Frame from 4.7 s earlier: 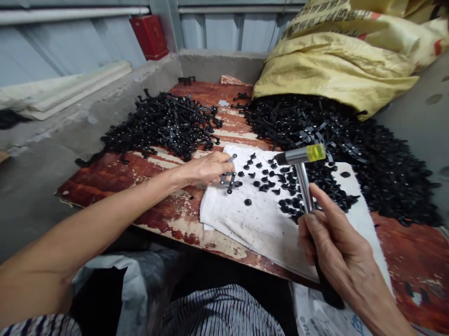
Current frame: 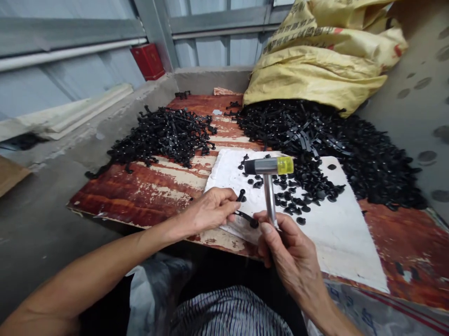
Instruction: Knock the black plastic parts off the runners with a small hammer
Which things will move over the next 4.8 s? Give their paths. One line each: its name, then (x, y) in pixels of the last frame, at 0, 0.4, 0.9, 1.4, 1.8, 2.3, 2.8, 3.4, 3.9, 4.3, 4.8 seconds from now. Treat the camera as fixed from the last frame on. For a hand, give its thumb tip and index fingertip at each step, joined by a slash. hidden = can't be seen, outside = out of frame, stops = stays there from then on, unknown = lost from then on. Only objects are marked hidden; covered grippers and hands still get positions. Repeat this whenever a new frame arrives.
small hammer with yellow and black tips: (272, 213) (300, 213) (301, 212) (300, 212) (287, 214) (291, 212) (274, 209) (283, 211) (321, 209) (302, 223) (316, 201)
black plastic cross-shaped runner: (239, 209) (239, 208) (240, 209) (239, 206) (239, 207) (238, 206) (237, 207) (266, 228) (284, 204) (280, 214) (274, 216)
left hand: (240, 204)/(237, 212) (239, 204)/(233, 213) (239, 205)/(232, 214) (237, 202)/(229, 209) (239, 202)/(227, 209) (239, 204)/(227, 210) (240, 204)/(227, 210) (258, 223)/(257, 226) unknown
right hand: (262, 220)/(258, 223) (288, 217)/(283, 225) (290, 219)/(285, 225) (290, 217)/(284, 221) (289, 226)/(280, 202) (299, 237)/(287, 199) (293, 238)/(277, 206) (271, 218)/(272, 220) (311, 204)/(299, 209) (285, 222)/(278, 227) (303, 191)/(296, 193)

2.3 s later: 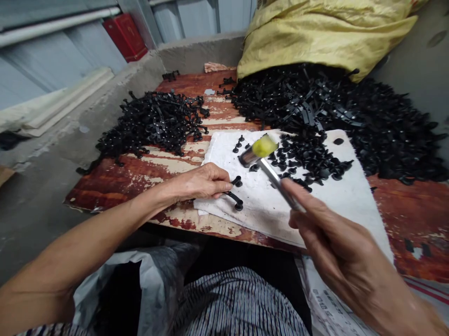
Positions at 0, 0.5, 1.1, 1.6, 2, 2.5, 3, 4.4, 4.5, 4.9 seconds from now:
small hammer with yellow and black tips: (286, 194) (268, 192) (278, 194) (321, 188) (299, 206) (316, 180) (294, 179) (311, 195) stops
black plastic cross-shaped runner: (231, 192) (230, 193) (259, 213) (278, 186) (275, 197) (267, 200) (251, 201) (234, 178) stops
left hand: (232, 189)/(219, 197) (233, 189)/(219, 197) (251, 209)/(250, 212) unknown
right hand: (295, 221)/(280, 180) (289, 222)/(271, 189) (263, 202)/(266, 204) (308, 184)/(297, 191) (279, 206)/(274, 211) (300, 169)/(294, 172) (277, 178)/(270, 182) (293, 196)/(291, 201) stops

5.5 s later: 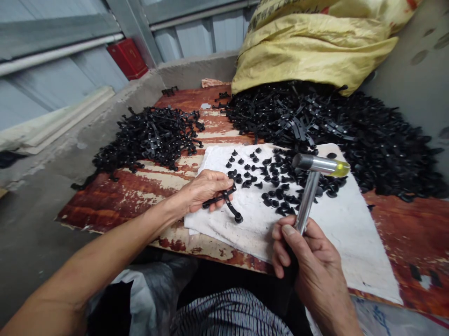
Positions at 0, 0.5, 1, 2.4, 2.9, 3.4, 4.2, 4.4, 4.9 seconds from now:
small hammer with yellow and black tips: (302, 220) (285, 216) (264, 197) (377, 207) (378, 207) (392, 207) outside (445, 232) (422, 227)
black plastic cross-shaped runner: (225, 197) (222, 195) (222, 193) (167, 115) hidden hidden hidden hidden hidden
black plastic cross-shaped runner: hidden hidden hidden hidden hidden (313, 92) (368, 186) (355, 198) (309, 175)
left hand: (235, 182)/(230, 191) (232, 183)/(229, 191) (231, 183)/(227, 188) (162, 108)/(160, 107) (286, 140)/(292, 140) (304, 94)/(304, 90) (335, 164)/(328, 162) (363, 206)/(338, 192) (305, 179)/(304, 176)
right hand: (280, 222)/(280, 224) (279, 224)/(268, 210) (283, 219)/(263, 181) (357, 200)/(343, 185) (363, 201)/(351, 192) (367, 207)/(361, 198) (405, 210)/(408, 211) (398, 212)/(409, 213) (387, 201)/(385, 193)

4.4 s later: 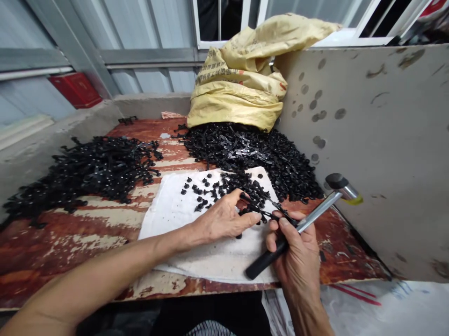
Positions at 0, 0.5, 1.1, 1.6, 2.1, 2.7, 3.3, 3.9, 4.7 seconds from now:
small hammer with yellow and black tips: (302, 226) (294, 225) (300, 232) (295, 243) (269, 269) (265, 275) (269, 254) (269, 258) (273, 261)
black plastic cross-shaped runner: (262, 211) (234, 198) (265, 214) (244, 228) (228, 251) (176, 230) (184, 220) (203, 237) (211, 248)
left hand: (265, 216)/(254, 208) (231, 202)/(232, 199) (246, 205)/(246, 197) (231, 236)/(238, 236) (226, 252)/(239, 241) (193, 217)/(181, 227) (193, 205)/(191, 214) (215, 224)/(201, 234) (223, 233)/(211, 246)
right hand: (279, 218)/(292, 216) (274, 211)/(281, 204) (274, 224)/(281, 221) (262, 236)/(268, 234) (234, 257)/(247, 259) (262, 268)/(251, 269) (260, 255)/(256, 254) (261, 255)/(256, 254) (267, 258)/(258, 255)

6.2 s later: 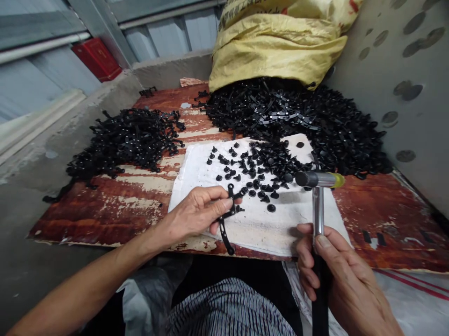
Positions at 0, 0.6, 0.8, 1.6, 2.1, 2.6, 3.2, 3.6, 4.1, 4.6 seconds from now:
small hammer with yellow and black tips: (319, 233) (317, 235) (318, 233) (317, 234) (318, 234) (289, 233) (267, 217) (256, 214) (264, 209) (261, 206)
black plastic cross-shaped runner: (226, 214) (215, 212) (206, 210) (209, 213) (210, 214) (207, 211) (208, 213) (209, 214) (226, 233) (225, 218)
left hand: (238, 202)/(225, 213) (225, 199)/(219, 211) (223, 198)/(213, 210) (219, 201)/(212, 213) (219, 201)/(213, 214) (218, 199)/(210, 210) (221, 202)/(210, 212) (219, 202)/(211, 212) (235, 227)/(220, 240) (237, 211)/(229, 201)
right hand: (311, 230)/(297, 228) (309, 230)/(296, 228) (310, 231)/(297, 230) (309, 231)/(296, 228) (308, 231)/(296, 228) (288, 241)/(277, 217) (282, 242)/(255, 208) (278, 240)/(253, 205) (246, 213)/(249, 211) (242, 203)/(249, 208)

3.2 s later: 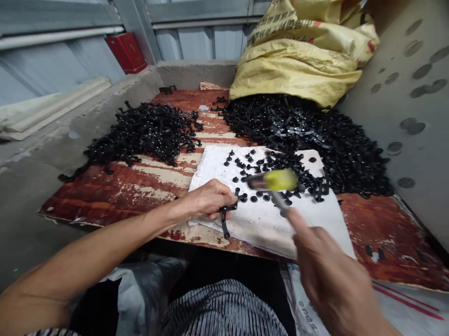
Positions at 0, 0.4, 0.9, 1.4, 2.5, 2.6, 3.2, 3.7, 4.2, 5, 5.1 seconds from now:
small hammer with yellow and black tips: (291, 217) (278, 213) (286, 210) (283, 207) (304, 220) (305, 219) (300, 219) (314, 220) (289, 210) (318, 220) (321, 221)
black plastic cross-shaped runner: (227, 209) (226, 210) (248, 228) (247, 214) (240, 198) (240, 198) (241, 197) (241, 197) (241, 196) (239, 195) (248, 201)
left hand: (239, 201)/(230, 208) (235, 201)/(229, 209) (256, 224)/(242, 234) (261, 209)/(247, 200) (244, 192)/(238, 191) (244, 192)/(238, 191) (243, 193)/(239, 190) (243, 192)/(237, 187) (245, 191)/(238, 187) (235, 186)/(234, 190) (242, 190)/(241, 198)
right hand: (299, 241)/(287, 206) (295, 240)/(280, 204) (271, 211)/(269, 211) (268, 202)/(269, 209) (296, 216)/(287, 216) (295, 215)/(289, 216) (296, 219)/(284, 214) (312, 236)/(308, 199) (309, 237)/(295, 201) unknown

